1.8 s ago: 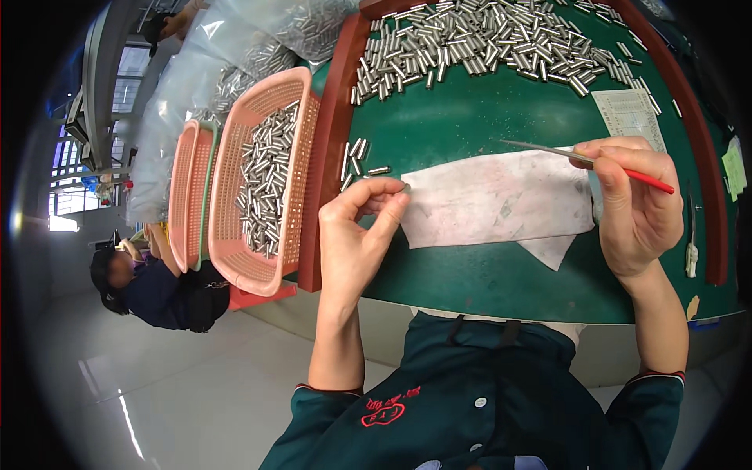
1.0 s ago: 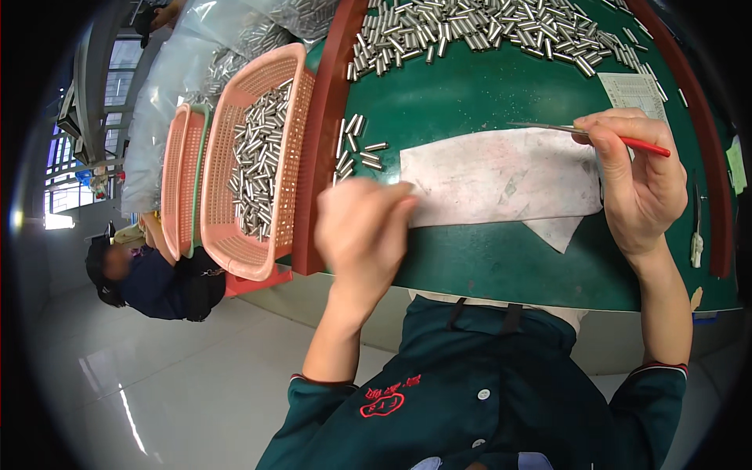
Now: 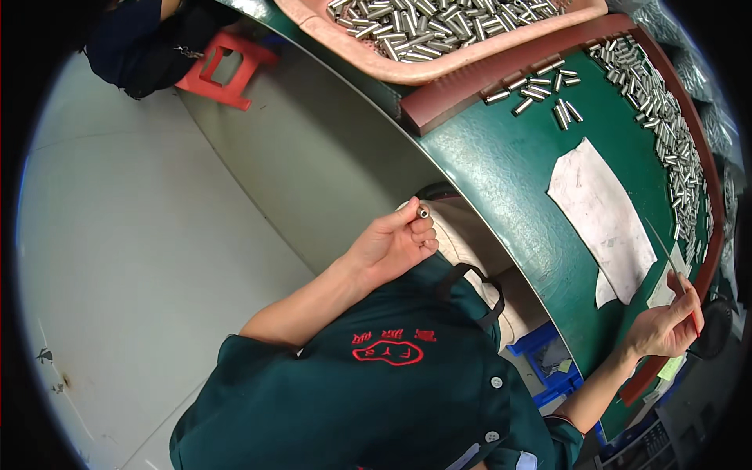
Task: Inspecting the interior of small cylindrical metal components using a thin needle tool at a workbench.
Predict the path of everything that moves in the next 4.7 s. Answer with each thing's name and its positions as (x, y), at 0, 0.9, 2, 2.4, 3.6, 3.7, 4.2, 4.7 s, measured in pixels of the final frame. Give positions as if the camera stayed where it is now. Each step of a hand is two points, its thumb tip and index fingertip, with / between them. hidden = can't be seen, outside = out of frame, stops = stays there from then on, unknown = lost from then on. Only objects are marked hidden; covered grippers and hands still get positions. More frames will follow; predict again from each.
small metal cylinder: (423, 213) (426, 210) (427, 239) (578, 254) hidden hidden hidden hidden
left hand: (409, 197)/(414, 214) (413, 196)/(410, 212) (422, 208)/(425, 233) (596, 234)/(588, 238) (675, 134)/(683, 118) unknown
right hand: (689, 300)/(686, 288) (689, 294)/(684, 280) (688, 293)/(685, 285) (677, 283)/(681, 287) (678, 275)/(688, 294) stops

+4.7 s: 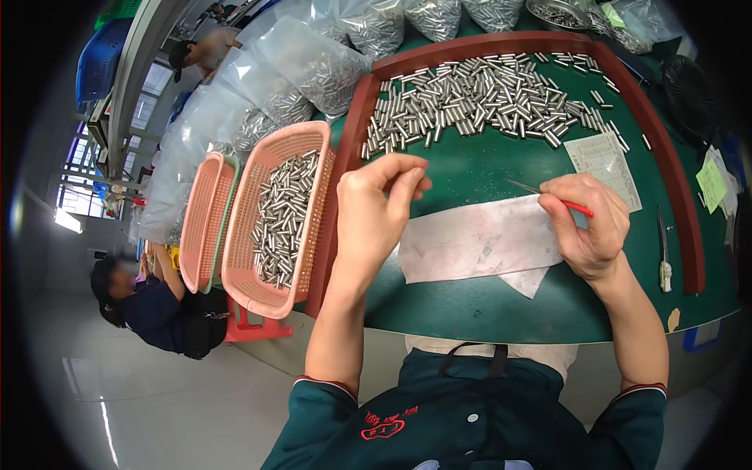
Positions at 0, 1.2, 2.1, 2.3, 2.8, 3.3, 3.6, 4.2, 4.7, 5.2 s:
red-handled needle file: (550, 196) (545, 200) (543, 192) (537, 193) (535, 197) (540, 195) (543, 190) (545, 195) (543, 197) (535, 201)
small metal cylinder: hidden hidden (470, 165) (474, 170) (481, 173) (474, 163) (476, 166) (492, 174) (473, 164) (484, 171)
left hand: (417, 173)/(420, 171) (437, 132)/(423, 134) (460, 160)/(460, 153) (467, 165)/(465, 157) (477, 172)/(476, 163) (466, 164)/(461, 164) (468, 167)/(463, 165) (486, 179)/(481, 175) (460, 159)/(464, 163) (468, 165)/(472, 170)
right hand: (533, 195)/(556, 197) (527, 199)/(551, 201) (529, 202)/(548, 189) (525, 206)/(543, 192) (518, 207)/(540, 197) (532, 202)/(542, 191) (533, 198)/(546, 188) (525, 205)/(545, 192) (525, 212)/(540, 201) (519, 216)/(535, 203)

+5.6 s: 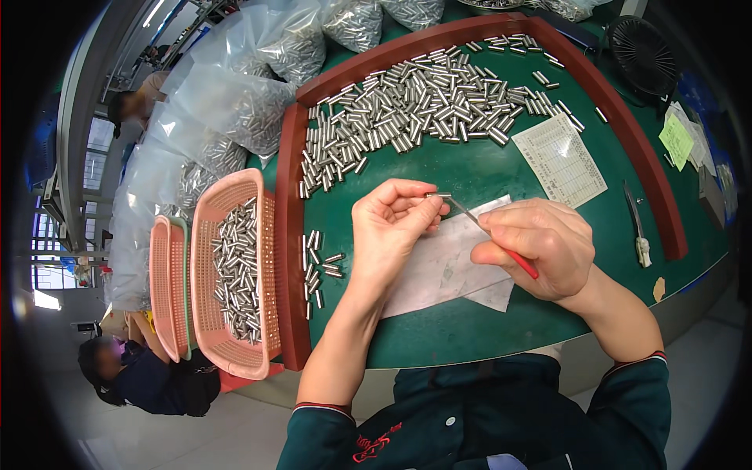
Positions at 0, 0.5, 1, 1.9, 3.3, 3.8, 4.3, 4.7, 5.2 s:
red-handled needle file: (492, 234) (499, 218) (496, 221) (472, 228) (535, 154) (510, 177) (500, 200) (498, 210) (501, 212)
small metal cylinder: (437, 195) (415, 184) (419, 187) (410, 180) (409, 184) (419, 187) (427, 190) (423, 185) (411, 185)
left hand: (434, 201)/(432, 192) (403, 184)/(405, 179) (404, 186)/(411, 180) (400, 184)/(397, 177) (400, 186)/(404, 182) (406, 189)/(409, 185) (416, 190)/(416, 187) (414, 188)/(411, 182) (390, 176)/(407, 192)
right hand: (469, 250)/(493, 230) (482, 233)/(498, 218) (482, 237)/(499, 225) (474, 253)/(480, 236) (568, 145)/(558, 138) (532, 167)/(522, 163) (488, 204)/(506, 193) (485, 220)/(502, 206) (490, 228)/(514, 212)

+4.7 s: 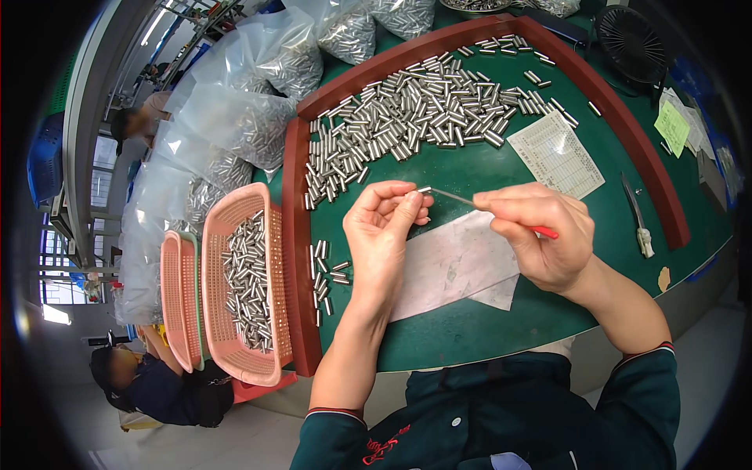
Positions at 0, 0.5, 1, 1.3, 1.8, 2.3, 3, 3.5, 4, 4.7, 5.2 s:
red-handled needle file: (493, 209) (496, 211) (487, 213) (494, 211) (489, 215) (507, 206) (494, 207) (508, 255) (501, 235) (500, 234) (503, 212)
small metal cylinder: (423, 190) (412, 190) (419, 191) (424, 190) (421, 189) (418, 191) (422, 190) (389, 191) (372, 308) (346, 383) (353, 390)
left hand: (414, 193)/(412, 188) (391, 183)/(409, 198) (403, 186)/(413, 197) (408, 190)/(410, 188) (410, 193)/(409, 186) (405, 192)/(410, 188) (412, 193)/(412, 188) (379, 196)/(380, 192) (370, 309)/(362, 306) (328, 379)/(343, 379) (340, 388)/(354, 391)
right hand: (482, 220)/(497, 206) (487, 227)/(509, 210) (474, 229)/(488, 211) (477, 224)/(494, 209) (475, 230)/(486, 218) (493, 220)/(510, 203) (480, 219)/(497, 206) (482, 285)/(505, 249) (482, 254)/(505, 226) (502, 240)/(509, 218) (531, 212)/(525, 193)

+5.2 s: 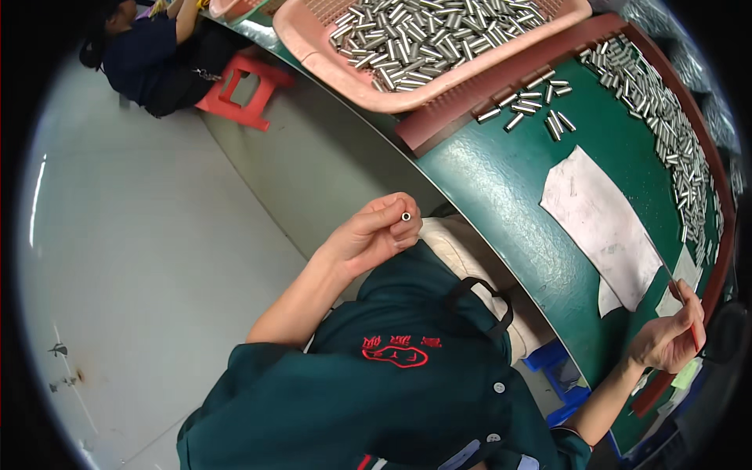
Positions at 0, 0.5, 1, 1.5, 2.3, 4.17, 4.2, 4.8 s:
red-handled needle file: (677, 288) (676, 283) (674, 279) (674, 282) (680, 301) (677, 297) (680, 303) (675, 287)
small metal cylinder: (405, 216) (413, 221) (417, 215) (427, 238) (648, 155) outside outside hidden
left hand: (395, 199)/(403, 218) (407, 207)/(416, 219) (409, 205)/(417, 215) (426, 241)/(429, 235) (657, 148)/(657, 146) (580, 11)/outside outside (645, 96)/(631, 85)

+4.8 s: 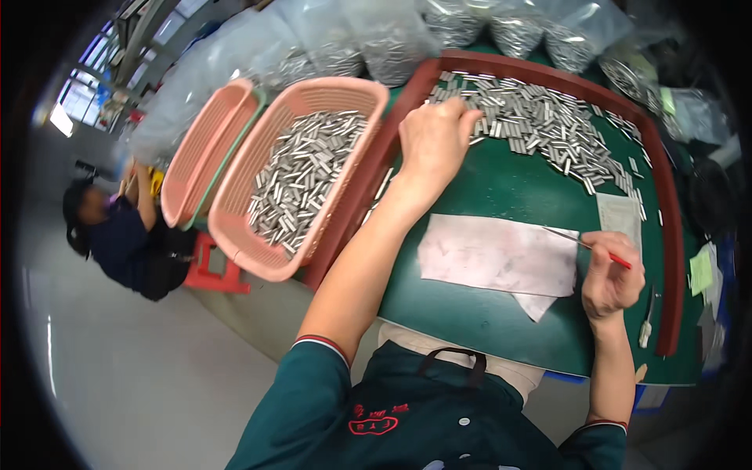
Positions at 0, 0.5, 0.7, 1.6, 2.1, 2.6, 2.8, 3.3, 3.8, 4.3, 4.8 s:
red-handled needle file: (590, 246) (590, 256) (590, 250) (587, 241) (581, 239) (590, 240) (601, 246) (592, 240) (594, 242) (591, 243) (605, 237)
small metal cylinder: hidden (483, 142) (489, 149) (524, 186) (526, 192) (535, 202) (527, 206) (528, 205) (532, 202) (539, 214) (545, 214)
left hand: (472, 118)/(458, 120) (474, 145)/(472, 136) (479, 143)/(477, 130) (520, 180)/(521, 173) (521, 190)/(521, 183) (532, 205)/(532, 198) (522, 204)/(521, 197) (521, 203)/(520, 196) (525, 201)/(524, 197) (532, 212)/(531, 206) (533, 214)/(541, 204)
right hand: (590, 242)/(599, 243) (579, 250)/(597, 250) (581, 246)/(599, 246) (582, 258)/(590, 248) (573, 253)/(585, 245) (574, 245)/(596, 240) (586, 247)/(606, 242) (581, 246)/(598, 240) (579, 249)/(597, 241) (570, 244)/(594, 240) (611, 231)/(619, 234)

